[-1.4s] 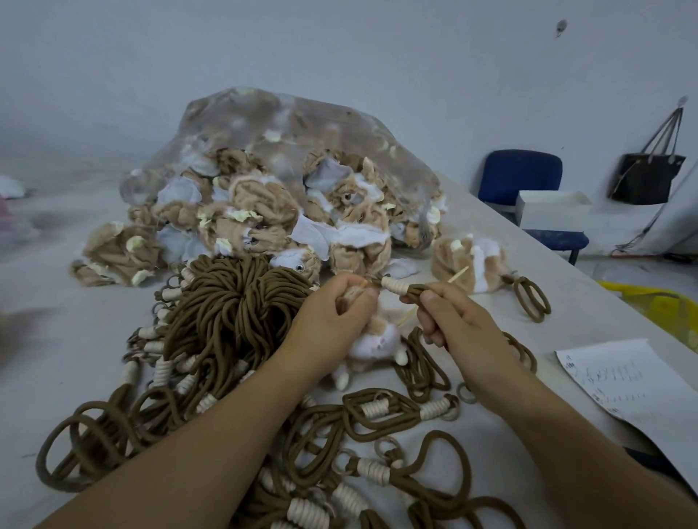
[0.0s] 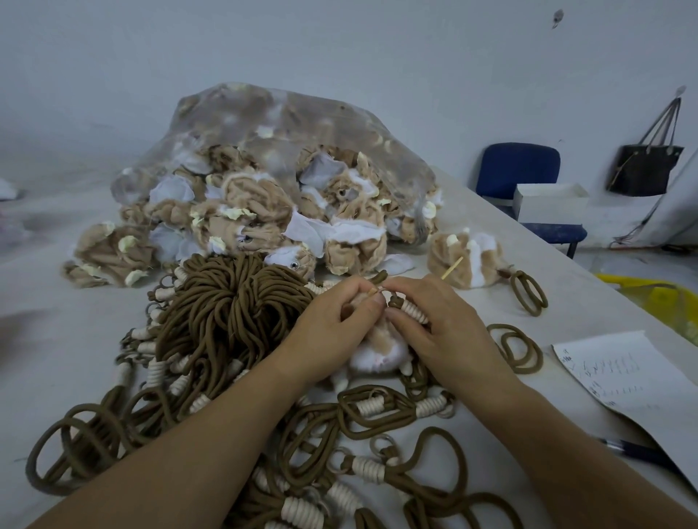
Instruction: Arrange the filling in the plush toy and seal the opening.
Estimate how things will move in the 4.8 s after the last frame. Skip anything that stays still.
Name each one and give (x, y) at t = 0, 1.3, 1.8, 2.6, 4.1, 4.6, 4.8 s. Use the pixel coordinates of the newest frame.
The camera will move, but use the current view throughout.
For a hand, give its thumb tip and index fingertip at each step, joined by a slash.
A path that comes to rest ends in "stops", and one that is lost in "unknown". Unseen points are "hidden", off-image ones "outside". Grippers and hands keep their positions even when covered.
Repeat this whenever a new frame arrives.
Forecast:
brown rope lanyard: (413, 311) (414, 306) (408, 304) (398, 303) (417, 303) (413, 302) (400, 288)
thin wooden stick: (448, 272) (449, 272) (446, 274) (448, 274) (456, 280) stops
left hand: (380, 294)/(382, 309) (388, 304)/(384, 305) (378, 288)/(384, 296) (379, 294)/(388, 310) (384, 291)/(390, 291) (385, 299)/(384, 298) (377, 293)/(375, 291)
right hand: (387, 309)/(379, 279) (393, 301)/(381, 275) (389, 301)/(379, 276) (384, 307)/(380, 291) (395, 298)/(384, 284) (393, 299)/(380, 275) (401, 290)/(393, 267)

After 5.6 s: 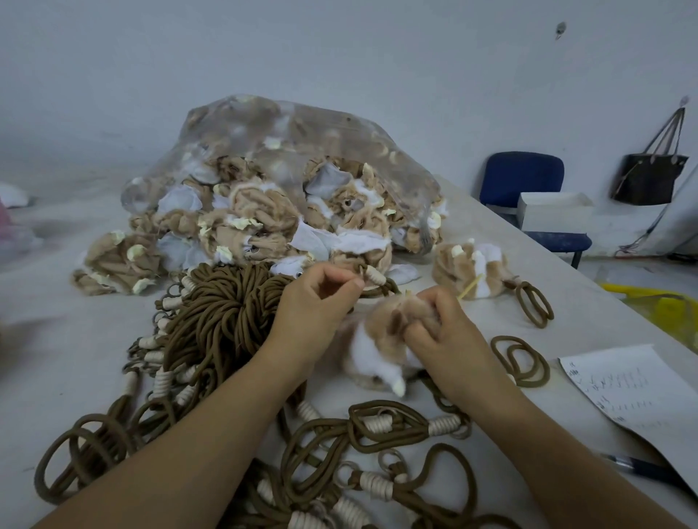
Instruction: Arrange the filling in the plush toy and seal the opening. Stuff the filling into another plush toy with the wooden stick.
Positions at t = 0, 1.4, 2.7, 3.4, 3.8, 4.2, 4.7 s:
tan and white plush toy: (388, 340) (406, 356) (416, 317) (480, 254) stops
brown rope lanyard: (377, 279) (398, 300) hidden (505, 295) stops
thin wooden stick: (466, 291) (471, 292) hidden (453, 379) (456, 371) (438, 341) (509, 322)
tan and white plush toy: (292, 267) (292, 267) (292, 267) (292, 267) (292, 267) (291, 263) (302, 246)
left hand: (364, 278)/(364, 279) (392, 312)/(400, 306) (359, 287)/(372, 289) (369, 306)/(381, 309) (371, 309)/(382, 315) (346, 278)/(347, 285) (302, 232)/(299, 247)
right hand: (407, 321)/(410, 316) (407, 312)/(399, 323) (443, 278)/(430, 271) (445, 319)/(450, 321) (449, 330)/(463, 304) (456, 298)/(434, 306) (477, 273)/(421, 295)

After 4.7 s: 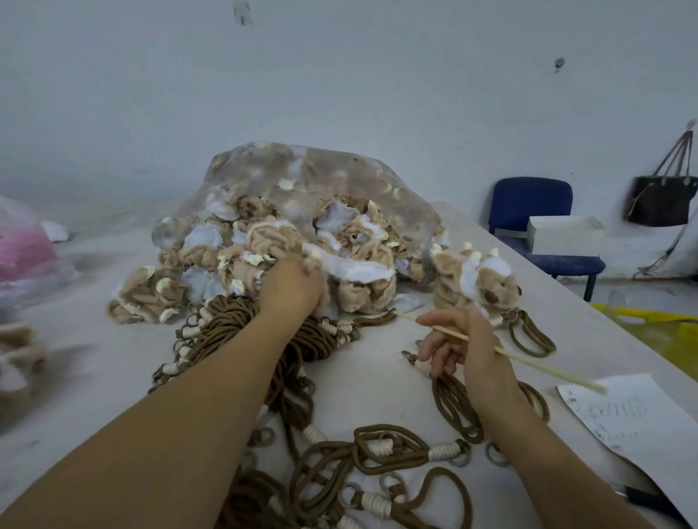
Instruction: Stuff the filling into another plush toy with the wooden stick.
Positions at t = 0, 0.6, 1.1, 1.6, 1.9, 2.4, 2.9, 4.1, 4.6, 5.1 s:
thin wooden stick: (499, 351) (468, 350) (422, 364) (402, 416) (398, 409) (401, 409) (415, 420) (421, 428) (423, 419) (422, 417)
tan and white plush toy: (312, 278) (405, 339) (364, 317) (365, 325) (365, 340) (371, 340) (387, 356) (369, 326) (383, 338) (382, 337)
left hand: (311, 265)/(309, 279) (395, 350)/(397, 326) (365, 334)/(373, 317) (400, 360)/(400, 356) (361, 325)/(367, 358) (364, 325)/(392, 328) (390, 342)/(383, 345) (387, 347)/(382, 339) (371, 341)/(359, 340) (362, 345)/(371, 337)
right hand: (468, 304)/(419, 325) (425, 330)/(422, 317) (425, 352)/(405, 326) (398, 328)/(404, 326) (391, 334)/(392, 346) (395, 339)/(406, 343) (390, 338)/(398, 346) (375, 347)/(385, 340) (404, 336)/(397, 351) (394, 343)/(402, 350)

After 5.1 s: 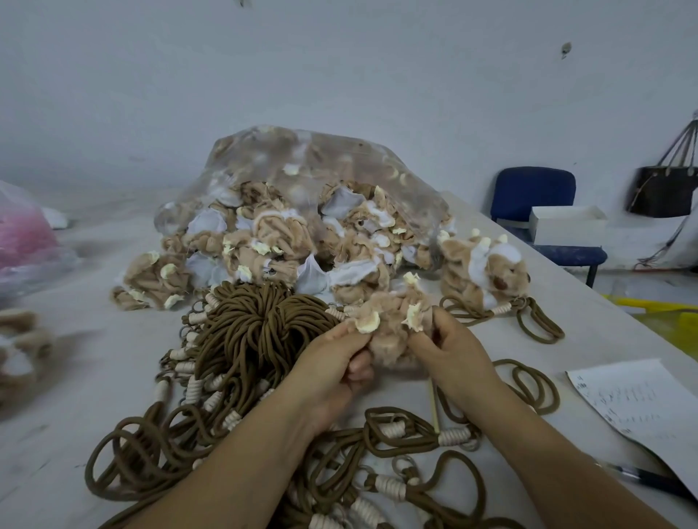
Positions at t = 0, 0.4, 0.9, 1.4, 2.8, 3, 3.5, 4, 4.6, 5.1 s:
tan and white plush toy: (393, 322) (399, 324) (390, 325) (387, 329) (383, 343) (382, 346) (388, 323) (384, 336) (384, 333) (402, 317)
left hand: (372, 330)/(382, 322) (392, 312)/(404, 319) (379, 329)/(377, 344) (381, 330)/(393, 324) (377, 318)/(391, 312) (391, 327)/(408, 322) (378, 316)/(377, 300) (389, 345)/(382, 329) (373, 335)/(365, 338) (360, 315)/(349, 292)
right hand: (405, 329)/(412, 336) (415, 323)/(416, 331) (396, 330)/(398, 313) (405, 328)/(394, 319) (413, 329)/(415, 356) (411, 329)/(397, 348) (396, 329)/(408, 327) (384, 329)/(396, 350) (353, 347)/(371, 300) (418, 298)/(432, 295)

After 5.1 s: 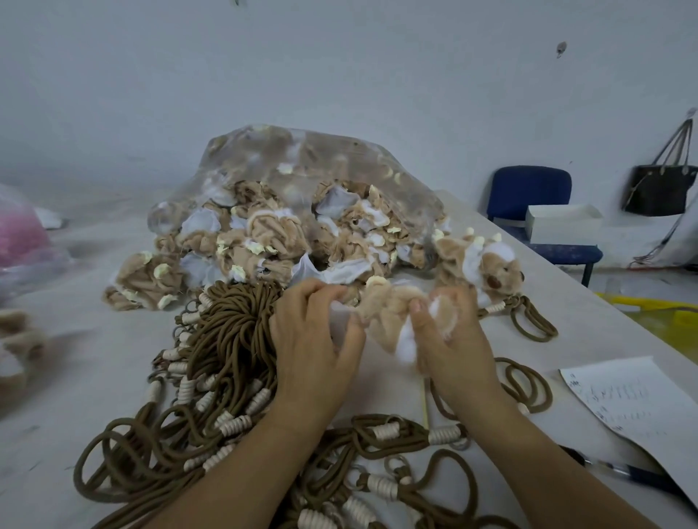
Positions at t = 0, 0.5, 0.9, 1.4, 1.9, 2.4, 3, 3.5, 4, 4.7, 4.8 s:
thin wooden stick: (425, 398) (425, 402) (425, 405) (422, 407) (437, 409) (429, 389) (433, 402) hidden hidden (396, 346) (397, 349)
tan and white plush toy: (395, 316) (373, 338) (386, 335) (382, 339) (411, 321) (410, 328) (375, 315) (379, 318) (340, 315) (328, 303) (327, 299)
left hand: (352, 314)/(342, 292) (348, 323)/(361, 323) (355, 306)/(360, 323) (349, 308)/(350, 315) (356, 298)/(387, 340) (403, 345)/(405, 340) (377, 333)/(364, 347) (378, 316)/(379, 334) (354, 304)/(373, 306) (326, 296)/(346, 288) (322, 296)/(345, 286)
right hand: (411, 297)/(424, 294) (357, 347)/(367, 336) (403, 311)/(408, 309) (378, 342)/(388, 304) (411, 328)/(419, 289) (419, 321)/(424, 279) (395, 317)/(399, 316) (390, 332)/(398, 329) (372, 346)/(367, 334) (407, 360)/(422, 364) (406, 362)/(420, 366)

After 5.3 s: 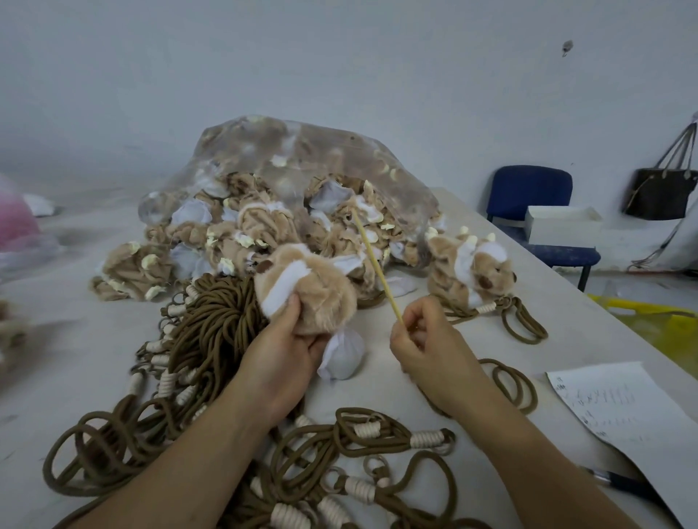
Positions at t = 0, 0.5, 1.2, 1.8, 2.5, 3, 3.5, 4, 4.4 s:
thin wooden stick: (381, 277) (374, 321) (377, 299) (380, 310) (379, 316) (374, 323) (384, 323) (385, 332) (378, 324)
tan and white plush toy: (306, 292) (293, 286) (300, 285) (316, 292) (331, 292) (329, 283) (352, 308) (350, 321) (331, 305)
left hand: (297, 291)/(321, 280) (277, 288)/(308, 279) (304, 297)/(322, 289) (322, 298)/(341, 287) (338, 293)/(320, 251) (320, 288)/(312, 301) (332, 305)/(342, 319) (351, 305)/(338, 277) (325, 288)/(315, 283)
right hand: (392, 329)/(401, 330) (415, 330)/(435, 356) (408, 320)/(418, 352) (401, 321)/(424, 354) (403, 327)/(420, 350) (400, 338)/(423, 360) (398, 337)/(420, 361) (405, 344)/(424, 363) (402, 338)/(424, 363)

